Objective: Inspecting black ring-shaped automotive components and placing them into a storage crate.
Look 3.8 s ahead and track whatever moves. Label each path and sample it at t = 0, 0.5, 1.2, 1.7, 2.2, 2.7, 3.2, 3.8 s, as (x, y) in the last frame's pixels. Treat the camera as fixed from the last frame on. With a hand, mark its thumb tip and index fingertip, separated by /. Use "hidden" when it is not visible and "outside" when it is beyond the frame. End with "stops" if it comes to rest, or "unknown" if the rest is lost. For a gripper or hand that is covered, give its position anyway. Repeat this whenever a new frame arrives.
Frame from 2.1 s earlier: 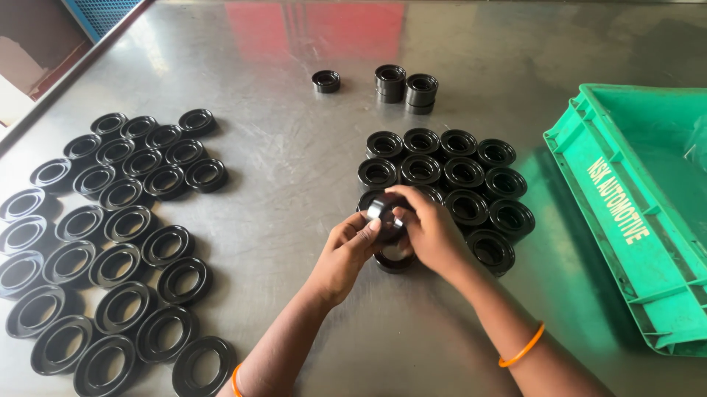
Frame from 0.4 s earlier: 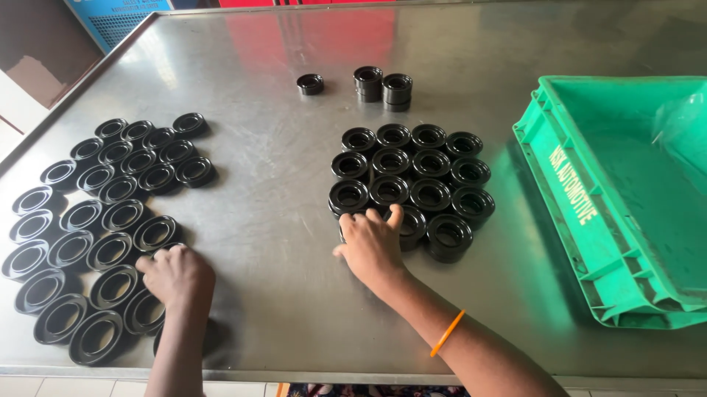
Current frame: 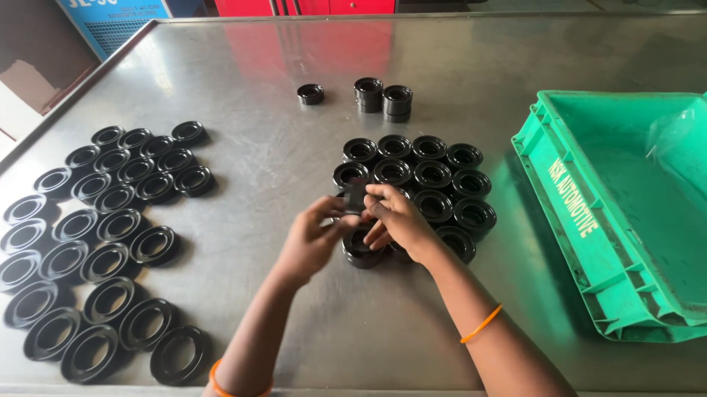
black ring seal: (353, 198) (368, 208) (352, 219) (318, 217) (288, 218) (307, 224) stops
black ring seal: (155, 245) (155, 245) (155, 245) (155, 245) (155, 245) (155, 245) (284, 188) (360, 210)
left hand: (352, 220)/(349, 214) (372, 233)/(374, 229) (350, 219)/(368, 219) (287, 203)/(341, 196) (309, 209)/(296, 208) (225, 219)/(184, 210) (287, 204)/(284, 200) (368, 236)/(368, 232)
right hand: (368, 199)/(368, 191) (372, 199)/(363, 186) (367, 214)/(352, 193) (341, 238)/(334, 221) (337, 241)/(336, 235) (349, 218)/(348, 213) (359, 209)/(356, 195) (373, 210)/(366, 200)

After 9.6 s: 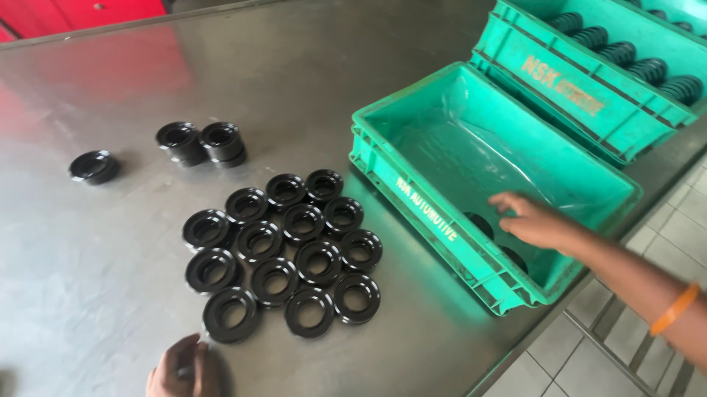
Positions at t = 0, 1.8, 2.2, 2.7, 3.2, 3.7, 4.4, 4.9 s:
bunch of black ring seals: (333, 304) (495, 234) hidden hidden hidden hidden hidden hidden
bunch of black ring seals: (339, 255) (339, 255) (340, 250) (372, 271) (522, 218) hidden hidden hidden
bunch of black ring seals: (253, 298) (253, 298) (253, 298) (253, 298) (253, 298) (253, 298) (274, 311) (530, 181)
right hand: (503, 223)/(491, 202) (505, 215)/(496, 211) (361, 276)/(330, 258) (406, 287)/(403, 276) (534, 209)/(525, 204) (464, 216)/(455, 189) (281, 334)/(260, 338) (540, 196)/(533, 172)

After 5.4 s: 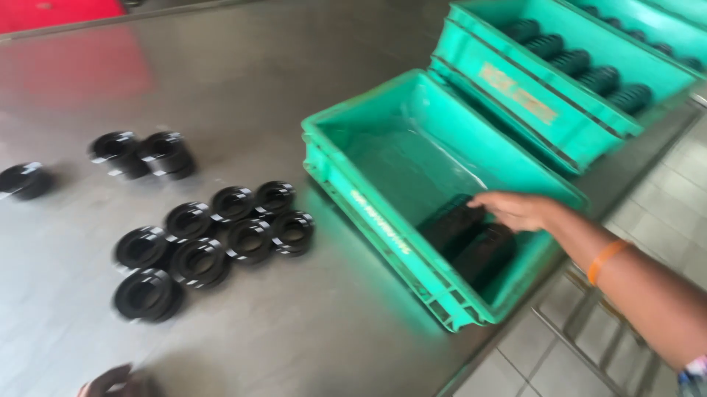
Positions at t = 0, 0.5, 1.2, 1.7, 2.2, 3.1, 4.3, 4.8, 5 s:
bunch of black ring seals: (272, 236) (277, 238) (281, 259) (518, 188) (495, 213) hidden hidden hidden hidden
bunch of black ring seals: (254, 201) (254, 201) (254, 201) (254, 201) (254, 201) (275, 222) (502, 203) hidden hidden
left hand: (132, 373)/(125, 369) (121, 394)/(118, 386) (135, 381)/(131, 369) unknown
right hand: (471, 205)/(473, 207) (270, 265)/(248, 257) (294, 274)/(277, 265) (513, 187)/(516, 167) (500, 206)/(493, 197) (264, 228)/(260, 230) (488, 186)/(490, 192) (191, 307)/(156, 299) (186, 310)/(149, 314)

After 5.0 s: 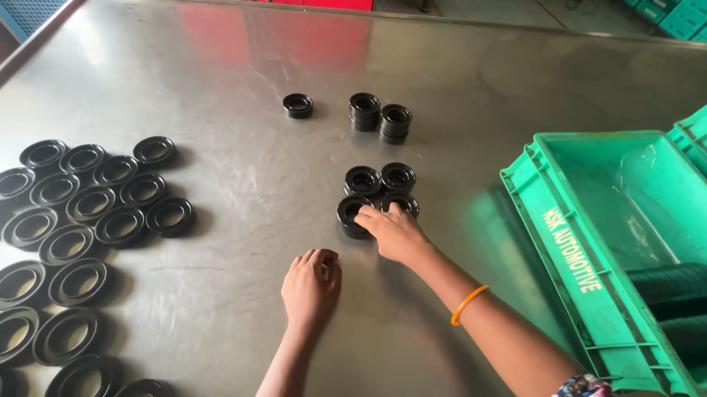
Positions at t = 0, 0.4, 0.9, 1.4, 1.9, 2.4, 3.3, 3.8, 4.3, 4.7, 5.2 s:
bunch of black ring seals: (377, 212) (400, 225) (610, 219) (602, 231) hidden hidden hidden hidden hidden hidden hidden
bunch of black ring seals: (380, 179) (380, 179) (380, 179) (380, 179) (380, 179) (392, 184) (625, 228) hidden hidden hidden hidden
black ring seal: (155, 151) (155, 151) (155, 151) (155, 151) (155, 151) (155, 151) (155, 151) (155, 151) (155, 151) (155, 151) (189, 148)
black ring seal: (170, 216) (170, 216) (170, 216) (170, 216) (170, 216) (170, 216) (170, 216) (170, 216) (170, 216) (170, 216) (203, 224)
black ring seal: (143, 190) (143, 190) (143, 190) (143, 190) (143, 190) (143, 190) (143, 190) (143, 190) (143, 190) (143, 190) (169, 196)
black ring seal: (116, 170) (116, 170) (116, 170) (116, 170) (116, 170) (116, 170) (116, 170) (116, 170) (116, 170) (116, 170) (145, 164)
black ring seal: (83, 159) (83, 159) (83, 159) (83, 159) (83, 159) (83, 159) (83, 159) (83, 159) (83, 159) (102, 147) (112, 145)
black ring seal: (44, 153) (44, 153) (44, 153) (44, 153) (44, 153) (44, 153) (44, 153) (44, 153) (44, 153) (62, 144) (70, 143)
black ring seal: hidden hidden hidden hidden hidden hidden hidden hidden (5, 182) (31, 176) (35, 175)
left hand: (334, 262)/(333, 259) (341, 261)/(340, 256) (331, 265)/(329, 261) (338, 258)/(336, 252) (346, 264)/(346, 261) (347, 263)/(347, 260) (338, 264)/(337, 258) (352, 243)/(336, 226) (138, 161)/(81, 139) (127, 139)/(83, 125) (134, 144)/(97, 132)
right hand: (385, 231)/(359, 220) (419, 242)/(408, 227) (624, 201)/(613, 200) (599, 210)/(578, 221) (554, 177)/(554, 160) (394, 196)/(378, 189) (633, 214)/(635, 204) (638, 246)/(617, 219) (412, 274)/(395, 255) (197, 217)/(188, 174) (159, 211)/(157, 171)

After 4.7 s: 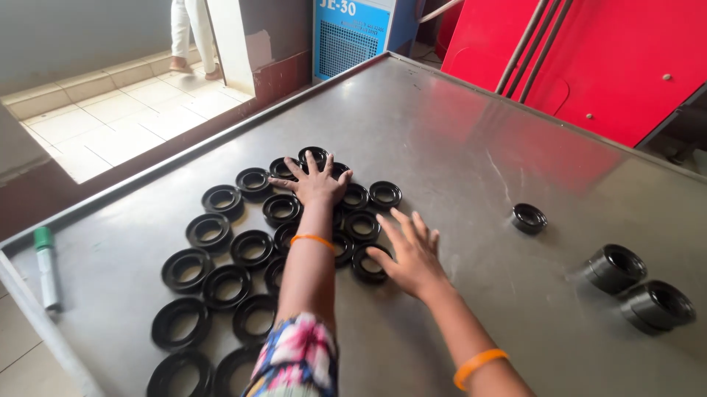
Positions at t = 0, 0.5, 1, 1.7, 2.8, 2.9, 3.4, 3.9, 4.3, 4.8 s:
black ring seal: (384, 195) (388, 199) (440, 308) (448, 361) (453, 363) (469, 378) outside outside outside outside
black ring seal: (371, 262) (369, 264) (379, 379) hidden outside stops
black ring seal: (362, 226) (354, 227) (373, 284) (408, 390) stops
black ring seal: (352, 197) (355, 198) (401, 287) (406, 332) stops
black ring seal: (337, 173) (341, 174) (395, 247) (419, 289) stops
black ring seal: (314, 159) (316, 160) (379, 220) (415, 250) stops
black ring seal: (285, 170) (286, 170) (344, 219) (376, 251) stops
black ring seal: hidden hidden (359, 257) (378, 290) stops
black ring seal: (339, 248) (339, 248) (354, 337) (358, 393) stops
black ring seal: (254, 182) (254, 182) (254, 182) (265, 180) (364, 221) (375, 229) (399, 253) stops
black ring seal: (222, 201) (222, 201) (222, 201) (236, 195) (329, 218) (343, 221) (365, 241) stops
black ring seal: (209, 232) (209, 232) (209, 232) (223, 223) (304, 240) (311, 243) (329, 263) stops
black ring seal: (282, 210) (282, 210) (282, 210) (288, 203) hidden hidden (367, 270) stops
left hand: (349, 172)/(328, 151) (351, 177)/(332, 158) (403, 258)/(392, 227) (301, 198)/(274, 178) (369, 241)/(353, 217) (382, 249)/(368, 224) outside outside outside outside
right hand: (368, 255)/(378, 219) (340, 233)/(353, 203) (370, 316)/(386, 288) (403, 389)/(419, 347) (445, 380)/(445, 362) outside/(458, 374) outside outside outside outside

